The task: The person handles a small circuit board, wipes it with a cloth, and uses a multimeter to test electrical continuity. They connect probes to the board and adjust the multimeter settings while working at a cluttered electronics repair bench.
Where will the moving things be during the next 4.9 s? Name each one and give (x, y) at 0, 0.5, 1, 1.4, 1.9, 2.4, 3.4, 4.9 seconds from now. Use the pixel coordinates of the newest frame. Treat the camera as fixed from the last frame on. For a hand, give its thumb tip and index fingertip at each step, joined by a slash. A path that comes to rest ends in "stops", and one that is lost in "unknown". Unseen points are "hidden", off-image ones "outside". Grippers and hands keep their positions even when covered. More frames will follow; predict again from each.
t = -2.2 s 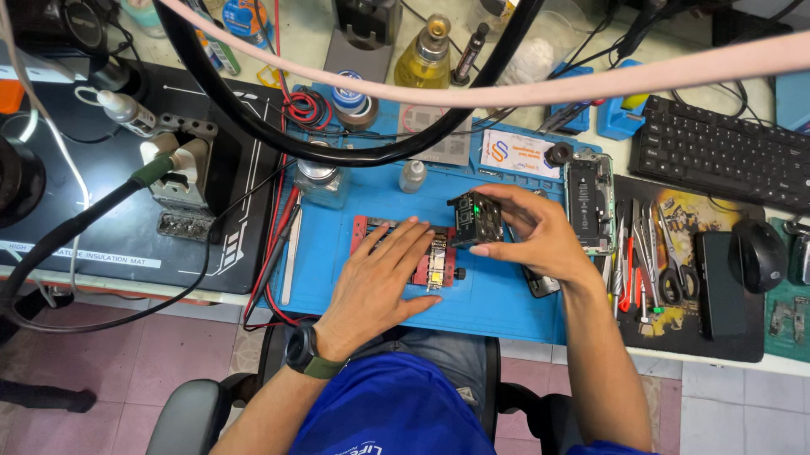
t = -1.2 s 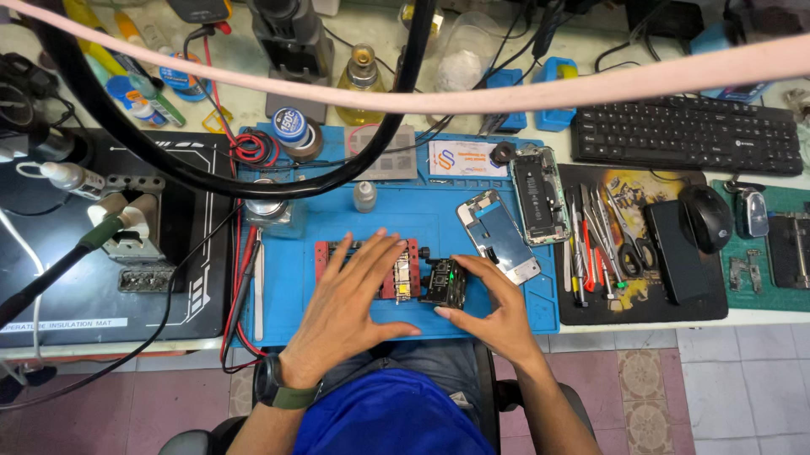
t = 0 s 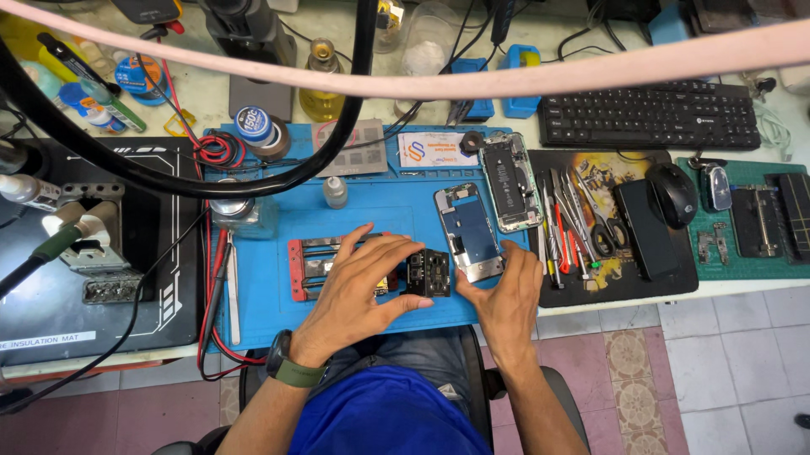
small black cooling fan module: (428, 273) (428, 277) (429, 278) (406, 263) (373, 271) (353, 286) (285, 326) (288, 345)
white power cable: outside outside outside outside outside (15, 356) outside (21, 430)
left hand: (429, 311)/(418, 246) (430, 312)/(420, 249) (433, 310)/(424, 249) (400, 308)/(378, 244) (151, 373)/(127, 374) (70, 359)/(62, 363) (204, 405)/(195, 380) (273, 369)/(272, 355)
right hand: (459, 274)/(504, 242) (458, 267)/(487, 240) (442, 309)/(436, 235) (423, 287)/(428, 220) (374, 297)/(380, 234) (354, 311)/(357, 245) (310, 351)/(290, 271) (327, 375)/(289, 311)

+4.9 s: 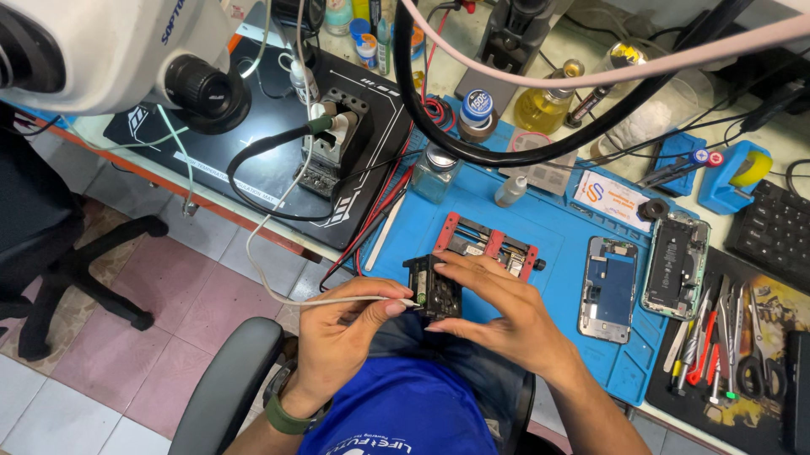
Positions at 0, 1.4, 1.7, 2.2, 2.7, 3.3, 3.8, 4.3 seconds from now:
small black cooling fan module: (437, 287) (332, 296) (234, 237) (258, 168) (259, 146) stops
white power cable: (253, 235) (240, 241) (218, 195) (253, 110) (246, 215) stops
left hand: (397, 303)/(400, 292) (322, 332)/(322, 254) (236, 280)/(210, 217) (271, 193)/(230, 155) (348, 259)/(339, 263) (484, 310)/(506, 252) (489, 308)/(512, 253) (482, 311)/(516, 247)
right hand: (435, 335)/(439, 264) (353, 333)/(334, 278) (333, 314)/(314, 248) (467, 324)/(476, 270) (579, 332)/(589, 318) (515, 312)/(525, 307) (509, 324)/(524, 303) (501, 308)/(517, 248)

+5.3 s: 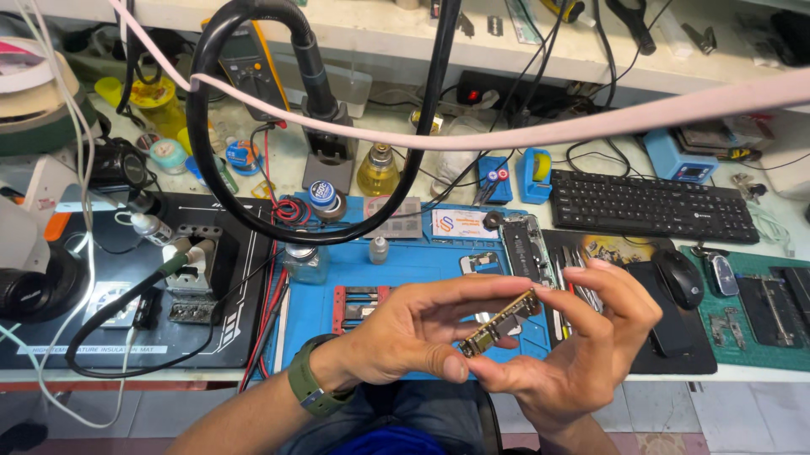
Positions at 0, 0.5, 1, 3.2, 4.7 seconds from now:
small phone circuit board: (499, 324) (441, 356) (446, 352) hidden (465, 273)
left hand: (461, 376)/(515, 282) (388, 371)/(491, 345) (378, 349)/(495, 354) (426, 395)/(509, 396) (437, 295)/(429, 254)
right hand: (466, 366)/(549, 284) (552, 383)/(571, 322) (547, 335)/(548, 324) (527, 332)/(526, 322) (516, 299)/(520, 277)

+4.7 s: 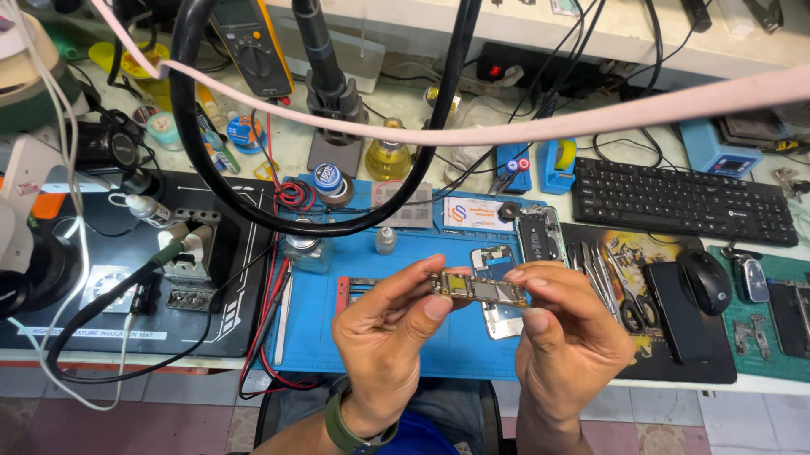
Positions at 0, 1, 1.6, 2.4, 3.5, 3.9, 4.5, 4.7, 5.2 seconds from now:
small phone circuit board: (478, 289) (481, 284) (502, 332) (499, 343) (505, 345) (507, 348) (516, 340) (504, 335) (492, 352)
left hand: (445, 302)/(438, 256) (433, 303)/(424, 253) (451, 347)/(449, 304) (449, 343)/(452, 315) (465, 361)/(459, 345) (467, 368)/(460, 350) (485, 399)/(472, 362) (502, 400)/(488, 360) (472, 375)/(451, 334)
right hand: (532, 314)/(538, 288) (538, 311)/(543, 290) (554, 349)/(565, 323) (548, 362)/(572, 330) (552, 332)/(574, 340) (557, 345)/(575, 341) (548, 331)/(549, 308) (532, 313)/(520, 293) (537, 360)/(511, 318)

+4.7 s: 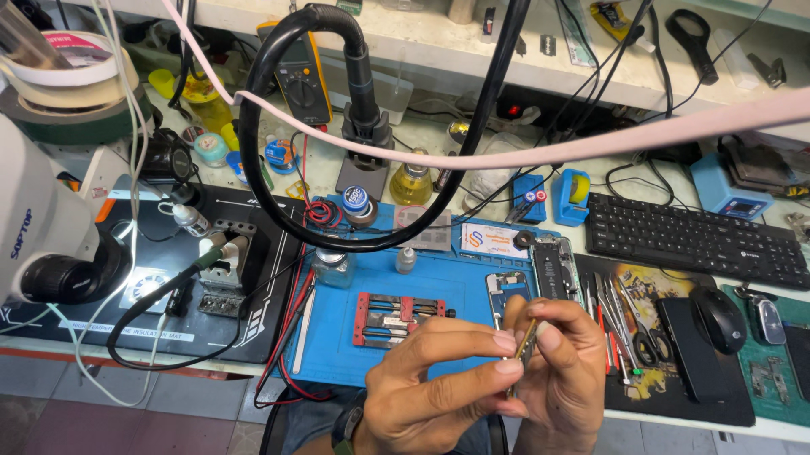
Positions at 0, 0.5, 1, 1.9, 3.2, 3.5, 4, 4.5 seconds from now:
small phone circuit board: (521, 351) (510, 365) (510, 368) (503, 360) (484, 401) (355, 346) (341, 337) (358, 330)
red circuit board holder: (399, 320) (399, 320) (399, 320) (399, 320) (399, 320) (399, 320) (398, 318) (498, 248)
left hand: (521, 411)/(510, 368) (493, 385)/(474, 343) (489, 384)/(475, 363) (476, 386)/(469, 314) (454, 409)/(453, 365) (331, 371)/(325, 319) (309, 360)/(308, 309) (328, 345)/(329, 300)
right hand: (548, 334)/(536, 315) (554, 376)/(528, 337) (554, 389)/(536, 358) (541, 396)/(544, 349) (543, 427)/(549, 386) (425, 360)/(437, 296) (412, 359)/(406, 300) (515, 284)/(524, 244)

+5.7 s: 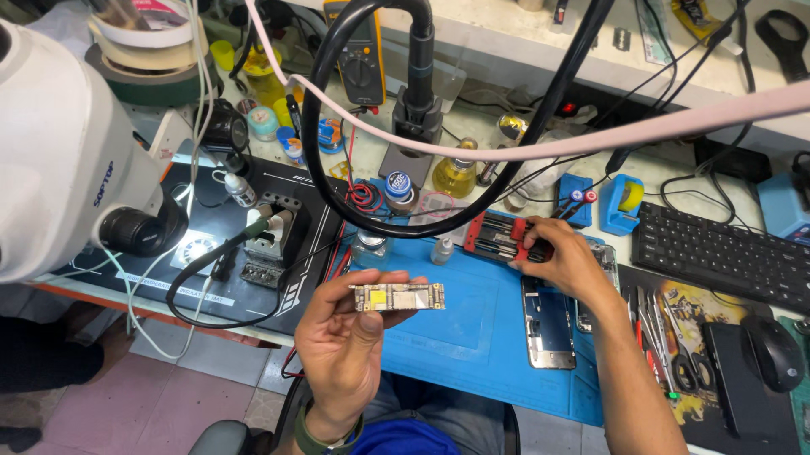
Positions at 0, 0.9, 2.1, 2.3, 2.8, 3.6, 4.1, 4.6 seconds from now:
small phone circuit board: (399, 297) (487, 358) (488, 379) (485, 381) hidden hidden (490, 445) hidden
left hand: (373, 313)/(374, 273) (458, 371)/(464, 328) (435, 384)/(466, 348) (433, 386)/(463, 350) outside/(471, 426) (425, 441)/(467, 401) (443, 429)/(476, 413) outside/(491, 447)
right hand: (515, 267)/(531, 246) (512, 384)/(542, 338) (525, 398)/(538, 357) (522, 398)/(534, 357) (530, 442)/(535, 413) (541, 443)/(542, 413) outside/(543, 439) outside

